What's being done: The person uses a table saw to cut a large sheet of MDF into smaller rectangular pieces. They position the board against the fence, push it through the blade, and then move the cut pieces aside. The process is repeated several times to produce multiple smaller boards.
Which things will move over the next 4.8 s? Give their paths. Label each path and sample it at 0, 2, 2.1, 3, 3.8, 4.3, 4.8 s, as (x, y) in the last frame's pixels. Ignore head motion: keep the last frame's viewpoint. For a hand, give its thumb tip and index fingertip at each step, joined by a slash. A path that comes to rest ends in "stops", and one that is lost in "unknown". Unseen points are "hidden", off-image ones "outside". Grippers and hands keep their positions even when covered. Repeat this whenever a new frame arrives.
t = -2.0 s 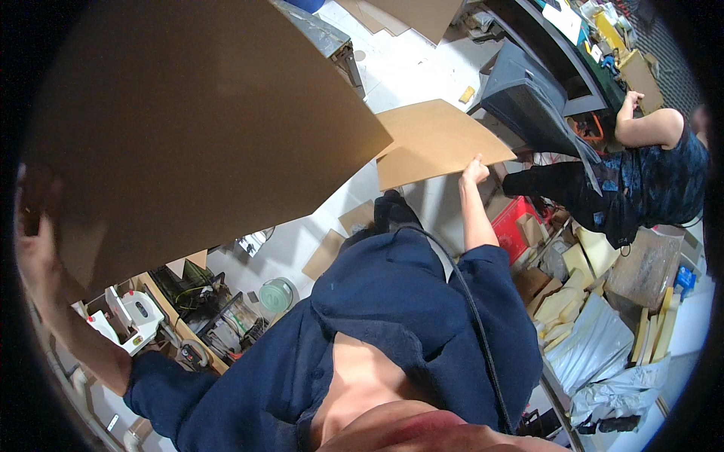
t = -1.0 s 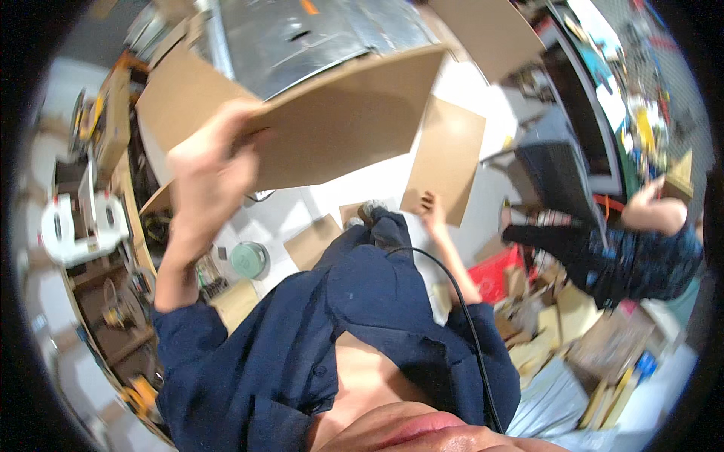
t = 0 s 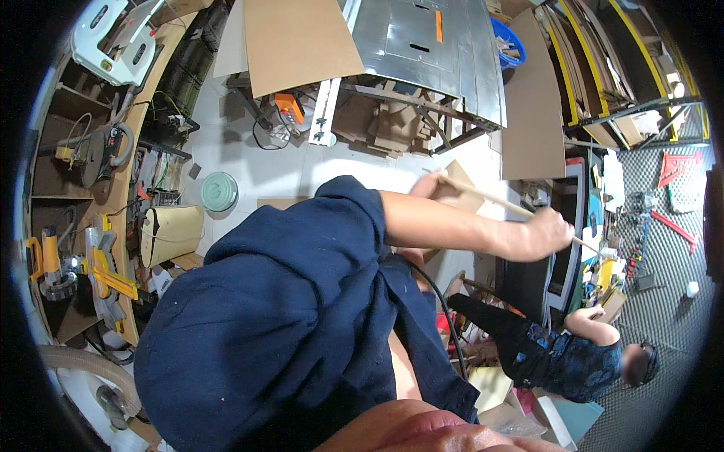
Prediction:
large MDF board: (498, 202) (439, 115) (441, 115) (444, 25) stops
large MDF board: (300, 43) (303, 20) (305, 18) outside (499, 83) (493, 88) (451, 98)
left hand: (555, 238)/(557, 232) (258, 83)/(263, 84) (257, 81)/(261, 82) (191, 61)/(189, 59) (450, 73)/(445, 72) (425, 111)/(425, 116) (370, 123)/(366, 127)
right hand: (422, 224)/(450, 212) (498, 163)/(490, 165) (494, 163)/(486, 166) (410, 20)/(385, 22) (537, 105)/(530, 101) (514, 128)/(510, 124) (449, 136)/(446, 139)

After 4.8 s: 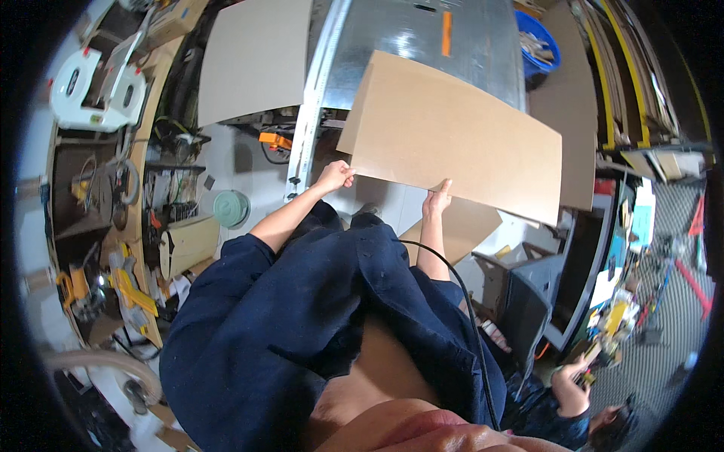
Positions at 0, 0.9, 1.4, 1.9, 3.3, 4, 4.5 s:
thin grey-beige sheet: (255, 62) (206, 57) (140, 199) (242, 305) hidden hidden hidden
stack of thin board scraps: hidden hidden (271, 43) (271, 43) (264, 57) (252, 69) (242, 75)
aluminium saw fence with ruler: (319, 79) (319, 79) (319, 79) (319, 79) (319, 79) (324, 56) (345, 109)
left hand: (353, 171)/(349, 175) (196, 97)/(201, 94) (170, 292)/(175, 282) (288, 338)/(290, 332) (235, 55)/(227, 60) (224, 63)/(214, 68) (218, 57)/(209, 55)
right hand: (449, 181)/(447, 180) (394, 168)/(390, 174) (335, 142)/(335, 149) (318, 148)/(323, 151) (271, 48)/(294, 45) (296, 64)/(314, 61) (318, 144)/(332, 153)

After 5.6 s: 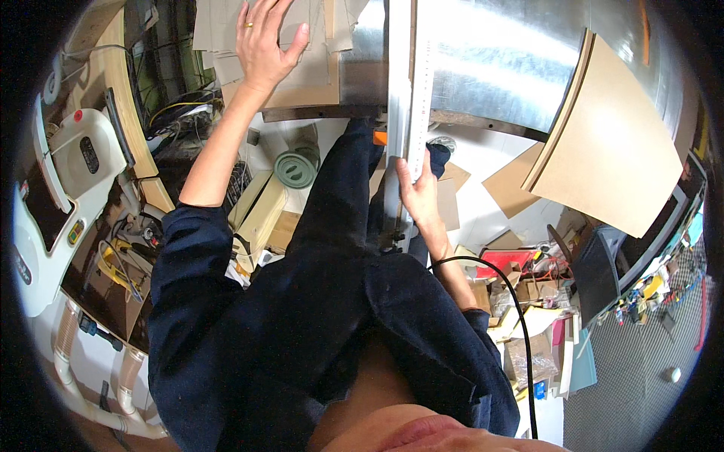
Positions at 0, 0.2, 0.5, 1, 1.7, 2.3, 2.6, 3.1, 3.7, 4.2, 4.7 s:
stack of thin board scraps: (288, 40) (284, 44) (286, 48) (271, 48) stops
aluminium saw fence with ruler: (409, 79) (392, 83) (384, 90) (379, 100) (370, 88) (374, 98) (373, 102) (376, 104) (380, 100) stops
left hand: (307, 25)/outside (308, 24)/outside (312, 35)/(307, 6) (364, 101)/(339, 76) (357, 105)/(333, 78) (357, 101)/(333, 80) (359, 99)/(341, 70) (359, 102)/(344, 68) (357, 108)/(340, 61) (357, 106)/(340, 62) (359, 104)/(344, 69)
right hand: (400, 161)/(417, 142) (385, 163)/(406, 139) (382, 161)/(403, 138) (376, 166)/(405, 138) (370, 166)/(397, 138) (368, 168)/(399, 136) (367, 169)/(397, 138) (368, 170)/(399, 138) (367, 171)/(398, 140) (366, 173)/(399, 140) (367, 171)/(393, 149)

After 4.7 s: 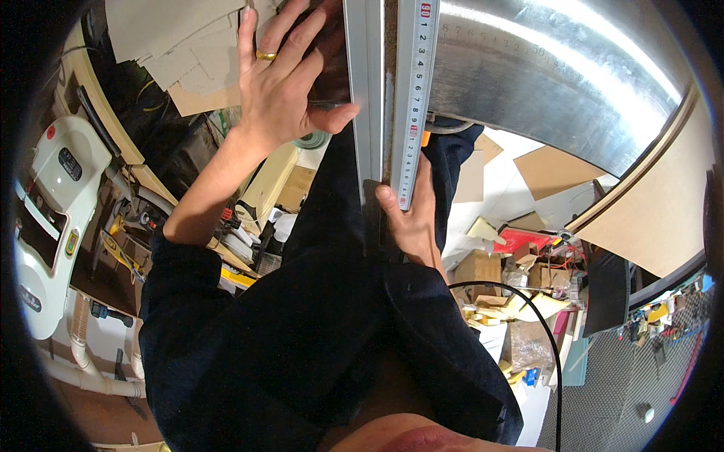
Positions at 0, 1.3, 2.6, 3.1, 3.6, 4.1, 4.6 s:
large MDF board: hidden hidden (593, 272) (597, 284) (582, 297) (584, 277) (582, 270)
large MDF board: (658, 203) (672, 198) (649, 233) (667, 131) (655, 127) (645, 119) (663, 118)
aluminium saw fence with ruler: (389, 90) (411, 24) stops
left hand: (358, 100)/(336, 38) (566, 208)/(568, 170) (589, 273)/(626, 243) (579, 196)/(621, 161) (541, 181)/(600, 156) (588, 190)/(634, 148) (595, 188)/(644, 138)
right hand: (370, 189)/(412, 149) (627, 247)/(620, 232) (592, 281)/(592, 267) (577, 321)/(570, 323) (570, 341)/(567, 332) (575, 327)/(574, 316) (574, 316)/(572, 312)

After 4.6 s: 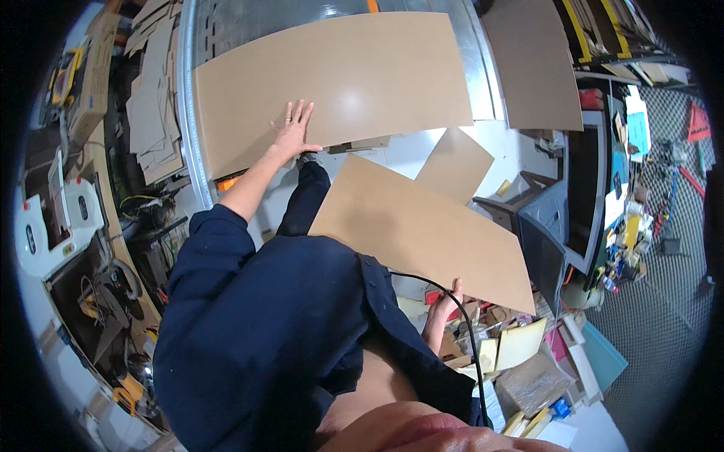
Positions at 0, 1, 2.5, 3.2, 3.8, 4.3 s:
large MDF board: (421, 232) (395, 209) (386, 205) (402, 225) (429, 278) (440, 216)
large MDF board: (334, 85) hidden hidden outside outside outside
right hand: (460, 278)/(456, 277) (436, 253)/(430, 258) (421, 252)/(417, 251) (426, 280)/(422, 278) (434, 371)/(430, 367) (458, 324)/(463, 312)

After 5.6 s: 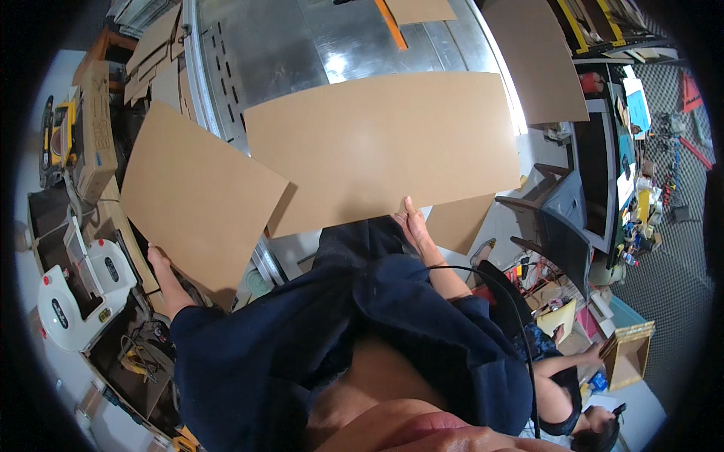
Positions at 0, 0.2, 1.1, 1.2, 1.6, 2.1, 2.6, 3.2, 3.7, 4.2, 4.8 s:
large MDF board: (385, 145) (369, 140) (367, 124) (371, 123) (372, 115) (374, 116) (377, 115) (370, 101) (362, 90) (337, 58) (320, 40)
small rectangular MDF offcut: (421, 10) (421, 10) (421, 10) (421, 10) (421, 10) outside outside (531, 33) (551, 46) (541, 27) (554, 37)
left hand: (150, 244)/(155, 244) (165, 250)/(169, 253) (377, 198)/(355, 149) (380, 202)/(362, 153) (367, 196)/(355, 151) (372, 195)/(356, 150) (370, 196)/(354, 151) (365, 174)/(350, 130) (356, 159)/(342, 115) (340, 121)/(328, 78) (320, 78)/(310, 41)
right hand: (409, 196)/(397, 197) (398, 190)/(388, 195) (456, 166)/(444, 167) (499, 124)/(490, 122) (473, 25)/(452, 7) (468, 21)/(451, 7) (467, 23)/(483, 27) (543, 64)/(544, 62) (559, 89)/(558, 88) (554, 80)/(554, 77) (566, 93)/(565, 92)

